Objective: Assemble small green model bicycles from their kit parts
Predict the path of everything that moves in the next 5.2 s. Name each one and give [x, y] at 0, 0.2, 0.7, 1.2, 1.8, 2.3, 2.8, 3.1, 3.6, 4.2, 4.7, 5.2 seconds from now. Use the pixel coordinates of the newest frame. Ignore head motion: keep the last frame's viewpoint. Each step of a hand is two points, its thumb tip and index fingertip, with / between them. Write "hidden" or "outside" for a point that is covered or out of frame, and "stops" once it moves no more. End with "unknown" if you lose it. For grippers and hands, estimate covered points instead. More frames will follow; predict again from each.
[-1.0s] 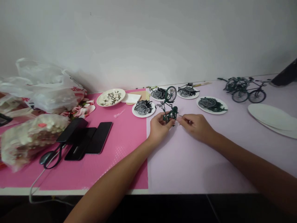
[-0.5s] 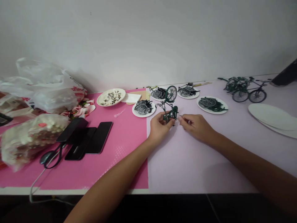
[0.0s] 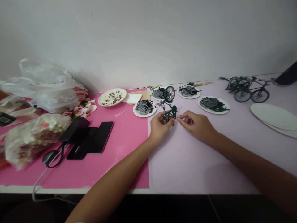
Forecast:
right hand: [179, 121]/[182, 121] [179, 120]/[186, 124] [179, 121]/[184, 124] [179, 122]/[183, 123] [179, 122]/[182, 123] [179, 119]/[185, 126] [179, 119]/[185, 127] [178, 121]/[183, 125] [179, 121]/[183, 125] [179, 120]/[183, 126] [179, 119]/[183, 126] [178, 121]/[185, 127]

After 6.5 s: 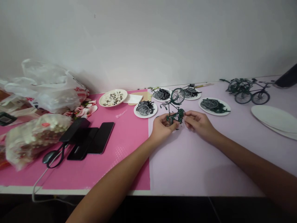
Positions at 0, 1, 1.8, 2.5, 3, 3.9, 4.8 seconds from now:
green model bicycle frame with front wheel: [175, 111] [178, 108] [173, 113] [173, 113] [172, 113] [170, 113] [168, 113]
left hand: [181, 123]/[176, 114] [181, 121]/[173, 112] [177, 119]/[175, 117] [179, 120]/[174, 116] [176, 115]/[174, 118] stops
right hand: [181, 117]/[184, 119] [184, 113]/[187, 115] [183, 119]/[183, 119] [182, 121]/[179, 120] stops

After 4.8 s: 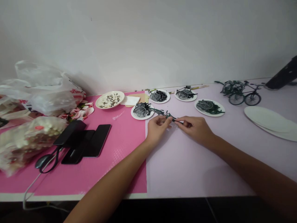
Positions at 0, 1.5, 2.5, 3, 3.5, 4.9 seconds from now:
green model bicycle frame with front wheel: [164, 115] [166, 110] [163, 108] [154, 106] [158, 110] [159, 111]
small spoked model bicycle wheel: hidden hidden [160, 122] [158, 122] [163, 128] [173, 123]
left hand: [173, 117]/[168, 119] [172, 109]/[167, 120] [165, 107]/[163, 115] [156, 105]/[154, 107] [160, 111]/[158, 111] [163, 112]/[160, 112]
right hand: [177, 123]/[176, 122] [182, 120]/[182, 122] [182, 124]/[180, 124] [169, 138]/[162, 127] [168, 136]/[162, 127] [176, 126]/[173, 123]

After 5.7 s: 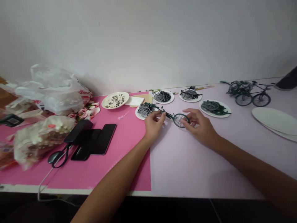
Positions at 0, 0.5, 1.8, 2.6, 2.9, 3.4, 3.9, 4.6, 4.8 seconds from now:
green model bicycle frame with front wheel: [162, 112] [163, 111] [164, 113] [165, 114] [165, 114] [166, 115] [170, 114] stops
left hand: [166, 112]/[162, 113] [165, 114]/[162, 112] [168, 113]/[164, 114] [170, 115]/[165, 116] [171, 115]/[166, 117] [171, 115]/[167, 117] [175, 115]/[170, 117] stops
right hand: [182, 122]/[181, 115] [187, 118]/[179, 118] [181, 123]/[179, 115] [184, 119]/[183, 118] [182, 121]/[185, 124] [180, 124]/[182, 125] [182, 123]/[185, 125] stops

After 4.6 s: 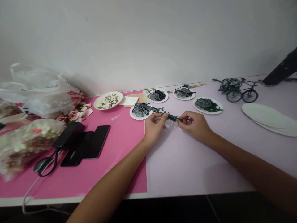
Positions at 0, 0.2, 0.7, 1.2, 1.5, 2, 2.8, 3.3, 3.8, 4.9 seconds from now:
right hand: [177, 122]/[179, 122] [177, 122]/[179, 122] [176, 123]/[178, 123] [176, 124]/[177, 123] [173, 126]/[177, 118] [172, 127]/[174, 119] [174, 125]/[174, 119] [173, 125]/[173, 119] [173, 125]/[171, 117] [174, 123]/[178, 118]

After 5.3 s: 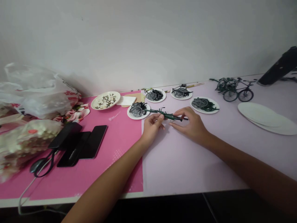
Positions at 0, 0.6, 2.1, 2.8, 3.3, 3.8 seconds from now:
green model bicycle frame with front wheel: [163, 114] [163, 114] [164, 115] [164, 114] [167, 108] [162, 112]
left hand: [166, 114]/[164, 118] [166, 114]/[164, 119] [166, 115]/[164, 120] [167, 116]/[164, 118] [170, 114]/[170, 122] [169, 114]/[167, 115]
right hand: [170, 123]/[174, 118] [171, 123]/[173, 117] [171, 123]/[173, 118] [171, 123]/[172, 121] [176, 117]/[174, 118] [177, 118]/[170, 120]

